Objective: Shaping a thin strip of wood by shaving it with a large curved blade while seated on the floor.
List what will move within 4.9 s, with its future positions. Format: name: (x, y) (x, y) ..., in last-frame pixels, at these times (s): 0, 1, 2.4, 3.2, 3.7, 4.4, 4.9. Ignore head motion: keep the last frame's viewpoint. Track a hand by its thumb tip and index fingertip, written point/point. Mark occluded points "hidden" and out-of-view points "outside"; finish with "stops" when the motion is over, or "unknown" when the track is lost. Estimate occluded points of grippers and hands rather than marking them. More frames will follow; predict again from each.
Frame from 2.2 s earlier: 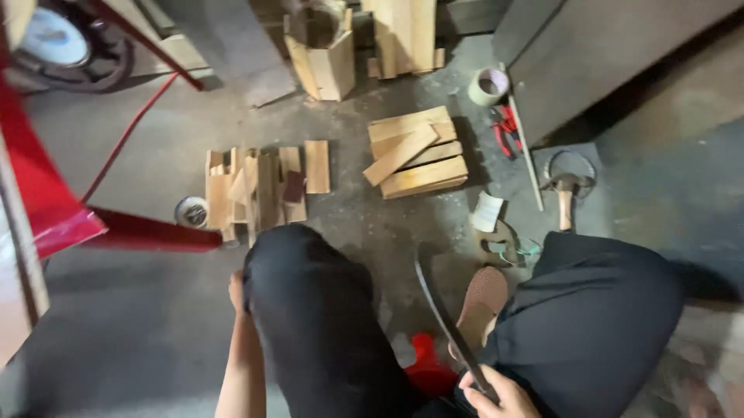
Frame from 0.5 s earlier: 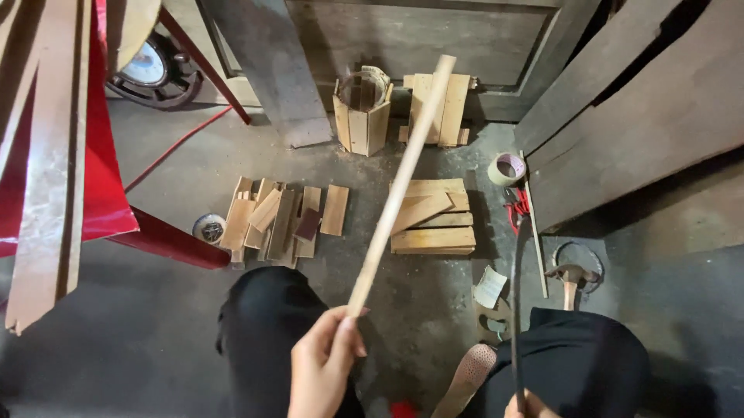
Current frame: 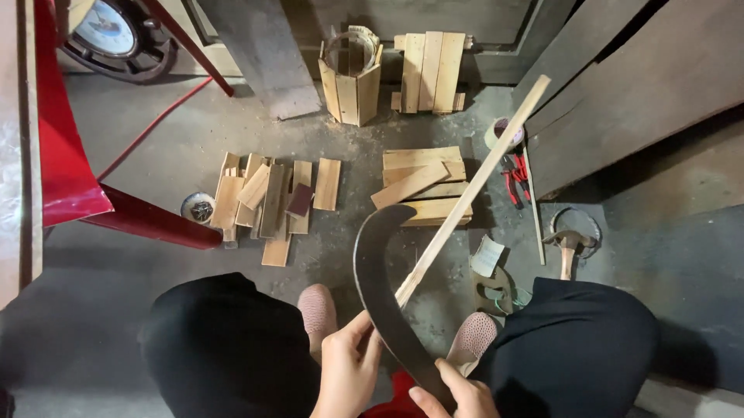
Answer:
large curved blade with wooden handle: (395, 331) (379, 331) (409, 319) (375, 327) (404, 316) (381, 318) (375, 323)
long thin wood strip: (456, 212) (476, 239) (462, 251) (464, 237) (464, 223) (466, 218) (481, 222)
left hand: (382, 332)/(390, 317) (375, 344)/(389, 337) (364, 342)/(377, 343) (358, 336)/(366, 348) (361, 321)/(375, 319) (364, 318)/(375, 312) (354, 331)/(372, 304)
right hand: (421, 394)/(432, 370) (403, 386)/(413, 376) (428, 377)/(444, 352) (420, 391)/(434, 367) (428, 378)/(432, 354) (407, 369)/(423, 349) (407, 375)/(426, 353)

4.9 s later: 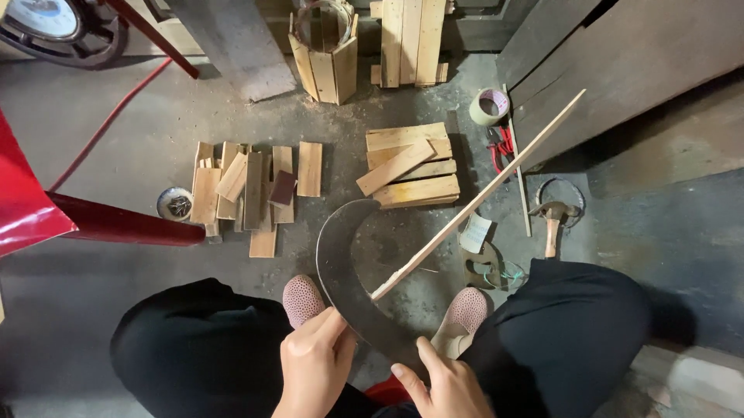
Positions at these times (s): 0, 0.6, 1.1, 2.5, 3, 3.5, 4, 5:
large curved blade with wooden handle: (366, 319) (418, 291) (380, 308) (400, 309) (378, 317) (383, 317) (397, 309) (402, 310)
long thin wood strip: (465, 214) (467, 227) (459, 212) (552, 249) (474, 229) (473, 244) (467, 253) (471, 237)
left hand: (344, 335)/(359, 307) (362, 326)/(366, 311) (360, 328)/(366, 318) (400, 329)/(402, 331) (378, 324)/(382, 332) (381, 334)/(382, 344) (383, 326)/(384, 351) (377, 337)/(371, 350)
right hand: (401, 368)/(419, 343) (437, 341)/(453, 324) (416, 361)/(434, 340) (427, 354)/(411, 302) (415, 367)/(420, 308) (425, 366)/(430, 312) (434, 363)/(436, 306) (434, 376)/(439, 315)

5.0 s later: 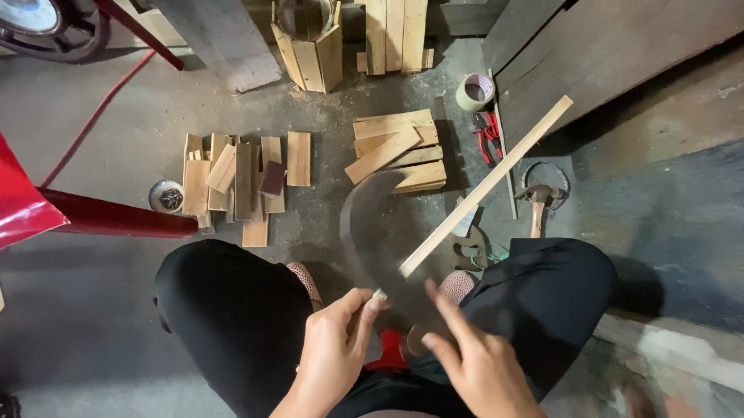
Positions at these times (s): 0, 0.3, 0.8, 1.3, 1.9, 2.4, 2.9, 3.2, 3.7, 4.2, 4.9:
large curved blade with wooden handle: (395, 288) (417, 267) (388, 301) (367, 308) (508, 240) (440, 267) (425, 273) (486, 252) (399, 290) (359, 301) (353, 307)
long thin wood strip: (459, 215) (460, 211) (454, 223) (461, 228) (451, 239) (444, 234) (442, 238) (431, 238) (444, 215) (412, 215) (412, 222)
left hand: (371, 312)/(366, 325) (378, 306)/(383, 308) (361, 307)/(372, 285) (359, 320)/(372, 277) (371, 308)/(376, 287) (369, 305)/(375, 288) (369, 306)/(375, 294) (366, 305)/(372, 297) (370, 303)/(380, 285) (348, 307)/(358, 301) (347, 308)/(354, 310)
right hand: (426, 348)/(430, 291) (440, 338)/(444, 280) (430, 354)/(433, 295) (409, 363)/(410, 305) (510, 310)/(528, 274) (451, 328)/(461, 279) (459, 329)/(478, 281) (474, 319)/(486, 282) (426, 342)/(431, 294) (387, 343)/(389, 296) (379, 337)/(380, 298)

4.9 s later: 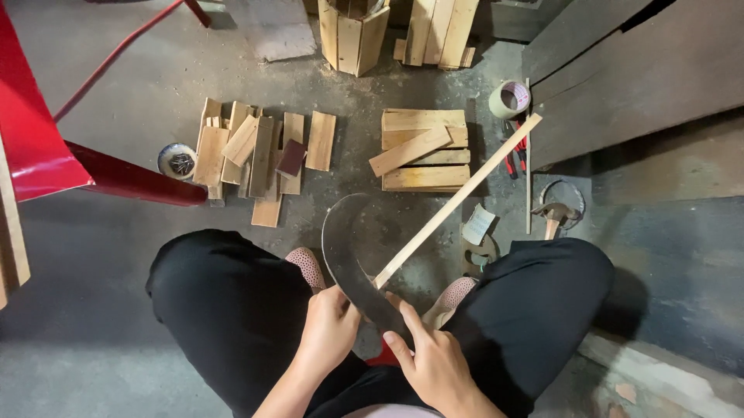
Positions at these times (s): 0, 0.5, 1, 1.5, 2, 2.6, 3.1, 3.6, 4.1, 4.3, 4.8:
large curved blade with wooden handle: (367, 298) (373, 294) (498, 240) (601, 224) (590, 210) (401, 282) (377, 287) (424, 256) (540, 215) (554, 212) (582, 254)
long thin wood strip: (438, 221) (453, 226) (450, 260) (433, 255) (424, 268) (459, 209) (455, 223) (449, 243) (423, 278) (418, 283) (461, 234)
left hand: (363, 299)/(368, 302) (370, 302)/(377, 317) (361, 315)/(377, 318) (334, 315)/(349, 318) (330, 318)/(337, 314) (376, 296)/(383, 269) (369, 308)/(386, 280) (379, 305)/(386, 286) (345, 344)/(357, 325) (344, 344)/(354, 325) (386, 303)/(403, 293)
right hand: (391, 332)/(395, 293) (403, 332)/(416, 288) (500, 288)/(515, 259) (592, 269)/(587, 247) (578, 249)/(580, 244) (435, 326)/(445, 278) (411, 327)/(422, 281) (447, 301)/(460, 261) (541, 261)/(549, 241) (558, 250)/(549, 236) (596, 284)/(525, 254)

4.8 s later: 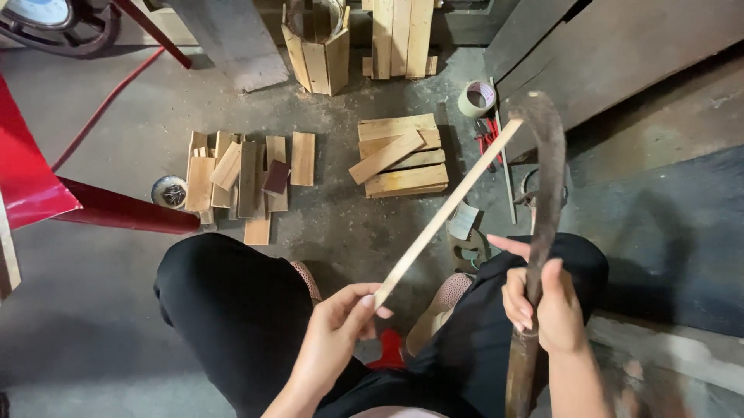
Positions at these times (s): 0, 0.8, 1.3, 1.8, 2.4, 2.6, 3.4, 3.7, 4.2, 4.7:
large curved blade with wooden handle: (543, 232) (490, 254) (565, 261) (665, 277) (684, 239) (581, 237) (355, 298) (359, 299) (345, 306) (353, 309)
long thin wood strip: (432, 228) (355, 250) (387, 254) (427, 275) (437, 254) (425, 217) (440, 211) (446, 215) (433, 220) (440, 227)
left hand: (369, 301)/(385, 291) (379, 266)/(375, 261) (396, 308)/(391, 284) (316, 258)/(314, 208) (332, 338)/(329, 336) (350, 311)/(356, 319) (347, 314)/(353, 305) (349, 319)/(358, 311) (341, 328)/(346, 323) (342, 338)/(353, 320)
right hand: (557, 258)/(495, 240) (476, 296)/(455, 286) (529, 299)/(515, 304) (611, 310)/(588, 312) (651, 257)/(613, 255) (579, 280)/(522, 268) (377, 333)/(393, 324) (375, 331)/(393, 311) (366, 337)/(386, 314) (371, 345)/(393, 321)

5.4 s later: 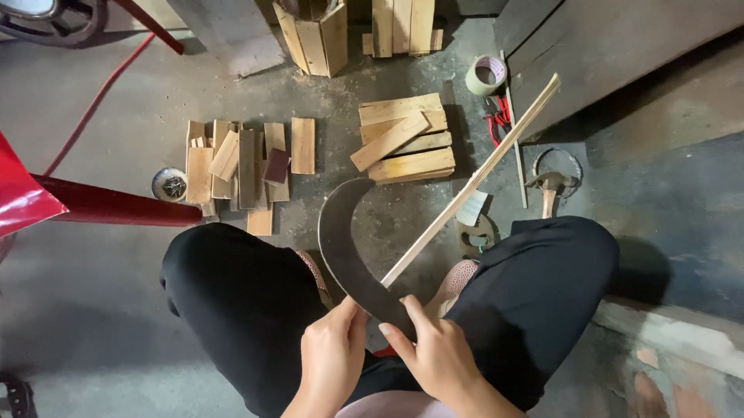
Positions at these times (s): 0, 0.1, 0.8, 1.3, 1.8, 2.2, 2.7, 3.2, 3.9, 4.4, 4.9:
large curved blade with wooden handle: (365, 290) (365, 289) (409, 261) (378, 286) (402, 262) (416, 255) (389, 271) (414, 257) (408, 262) (417, 257) (429, 258)
long thin wood strip: (456, 202) (452, 205) (451, 222) (467, 209) (452, 223) (443, 233) (450, 228) (444, 239) (447, 238) (453, 232) (465, 231)
left hand: (357, 321)/(367, 305) (359, 318)/(368, 296) (360, 326)/(367, 317) (361, 317)/(364, 313) (352, 330)/(355, 328) (348, 335)/(348, 338) (346, 332)/(347, 332) (343, 340)/(345, 343) (344, 332)/(347, 333) (358, 326)/(362, 332) (364, 323)/(369, 337)
right hand: (390, 327)/(400, 305) (388, 326)/(404, 301) (422, 299)/(440, 278) (396, 323)/(410, 302) (417, 301)/(430, 286) (428, 295)/(440, 276) (407, 312)/(421, 292) (427, 295)/(442, 274) (424, 296)/(434, 279) (436, 289)/(415, 271) (446, 289)/(418, 252)

